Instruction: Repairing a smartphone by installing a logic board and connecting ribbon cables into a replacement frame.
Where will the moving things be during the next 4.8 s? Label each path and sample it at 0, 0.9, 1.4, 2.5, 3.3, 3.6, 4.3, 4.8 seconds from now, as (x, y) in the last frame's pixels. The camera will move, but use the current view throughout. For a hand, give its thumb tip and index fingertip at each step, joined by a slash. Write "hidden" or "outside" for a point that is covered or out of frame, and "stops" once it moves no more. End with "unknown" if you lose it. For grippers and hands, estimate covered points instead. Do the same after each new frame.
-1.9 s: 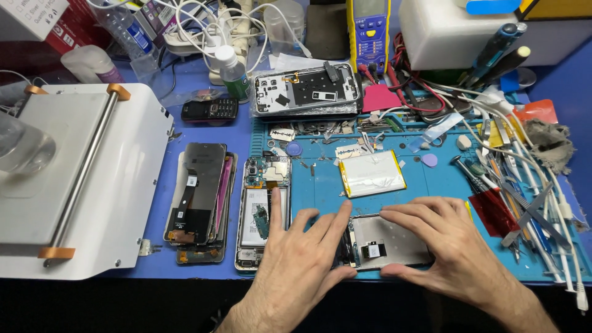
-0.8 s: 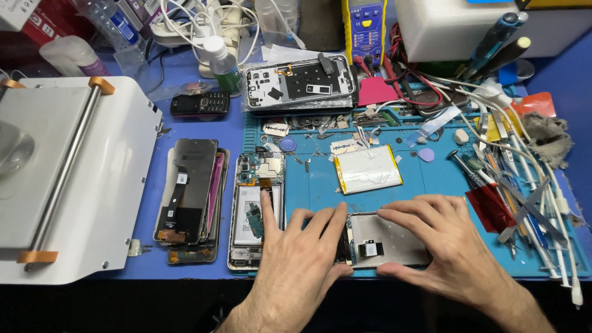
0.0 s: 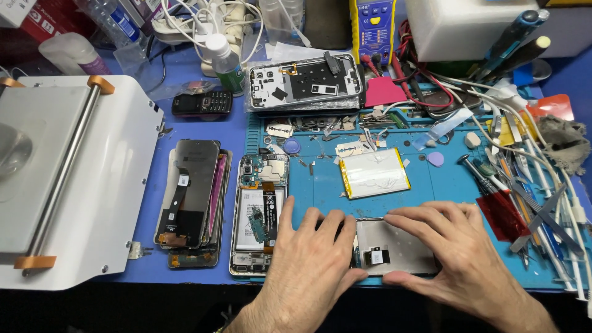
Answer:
open smartphone frame with logic board, black film flap and ribbon cable: (381, 246) (381, 248) (380, 250) (378, 261) (375, 262) stops
left hand: (361, 275)/(347, 226) (359, 276)/(343, 224) (361, 280)/(342, 231) (365, 299)/(347, 249) (366, 288)/(343, 233) (345, 270)/(345, 261) (343, 256)/(340, 257) (338, 255)/(335, 256)
right hand: (385, 284)/(387, 219) (387, 286)/(386, 224) (386, 289)/(386, 226) (392, 302)/(385, 240) (393, 303)/(386, 243) (391, 303)/(384, 243) (391, 303)/(385, 245) (393, 308)/(385, 247)

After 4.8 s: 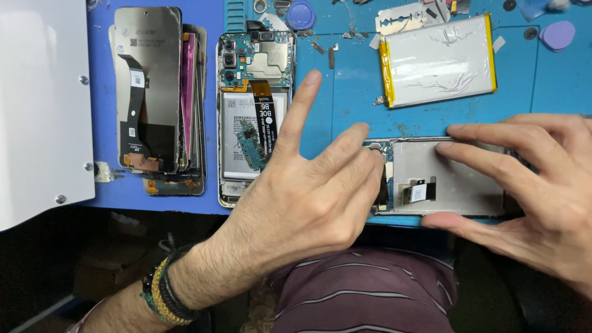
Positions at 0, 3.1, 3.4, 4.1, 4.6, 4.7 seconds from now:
open smartphone frame with logic board, black film flap and ribbon cable: (424, 177) (439, 180) (441, 178) (434, 175) stops
left hand: (372, 162)/(368, 162) (378, 168)/(383, 154) (380, 170)/(385, 151) (381, 164)/(386, 148) stops

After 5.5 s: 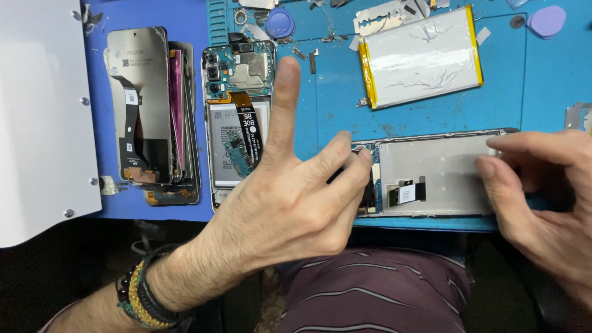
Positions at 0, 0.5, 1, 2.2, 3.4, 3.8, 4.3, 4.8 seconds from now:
left hand: (354, 159)/(362, 150) (345, 158)/(344, 165) (350, 157)/(359, 148) stops
right hand: (483, 164)/(511, 138) (483, 168)/(510, 136) (481, 165)/(502, 141) (476, 174)/(501, 145) stops

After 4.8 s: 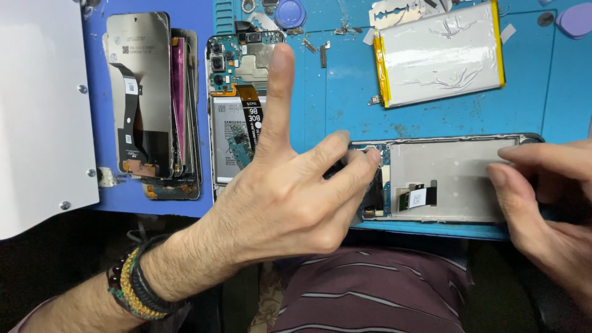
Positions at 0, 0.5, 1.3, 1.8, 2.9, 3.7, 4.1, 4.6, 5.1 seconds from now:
left hand: (363, 155)/(377, 143) (360, 153)/(372, 143) (362, 158)/(373, 150) (359, 153)/(369, 148) (354, 159)/(335, 189) (358, 164)/(335, 197) (360, 164)/(341, 188) (349, 155)/(343, 166) (434, 238)/(448, 235)
right hand: (495, 175)/(519, 148) (493, 177)/(518, 146) (492, 177)/(515, 149) (495, 178)/(518, 148) (500, 177)/(519, 145) (495, 179)/(513, 150) (500, 179)/(521, 146) (502, 159)/(526, 137) (499, 185)/(524, 161)

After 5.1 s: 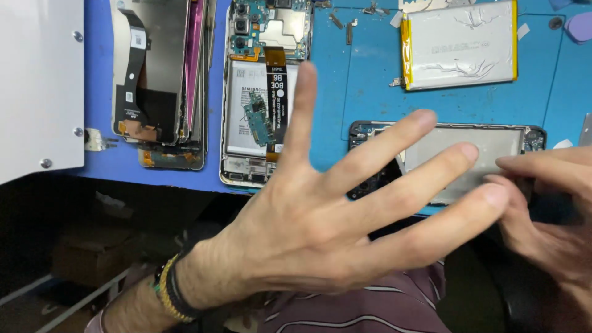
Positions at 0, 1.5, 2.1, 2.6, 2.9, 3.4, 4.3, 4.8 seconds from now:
left hand: (459, 211)/(492, 197) (393, 164)/(393, 161) (387, 160)/(381, 167) (388, 162)/(377, 167) (386, 161)/(374, 166) (387, 159)/(375, 164) (385, 163)/(377, 169) (386, 167)/(378, 170)
right hand: (491, 183)/(517, 160) (429, 195)/(425, 180) (440, 190)/(445, 182) (450, 198)/(451, 184) (479, 194)/(499, 146) (478, 199)/(495, 148) (428, 190)/(428, 182) (435, 198)/(430, 179)

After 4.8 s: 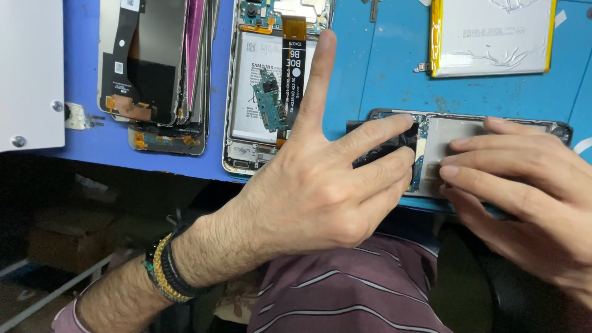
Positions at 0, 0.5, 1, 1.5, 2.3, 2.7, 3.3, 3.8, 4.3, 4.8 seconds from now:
left hand: (410, 161)/(399, 164) (408, 159)/(398, 162) (406, 159)/(395, 166) (407, 162)/(398, 166) (378, 156)/(409, 133) (435, 193)/(455, 170) (401, 280)/(401, 308) (397, 266)/(408, 270) (448, 174)/(484, 170) (485, 176)/(536, 168)
right hand: (447, 195)/(448, 176) (444, 195)/(445, 173) (435, 188)/(457, 176) (436, 187)/(438, 174) (440, 181)/(462, 157) (451, 191)/(457, 166) (458, 193)/(455, 164) (455, 194)/(452, 165) (453, 188)/(444, 171) (450, 190)/(443, 169)

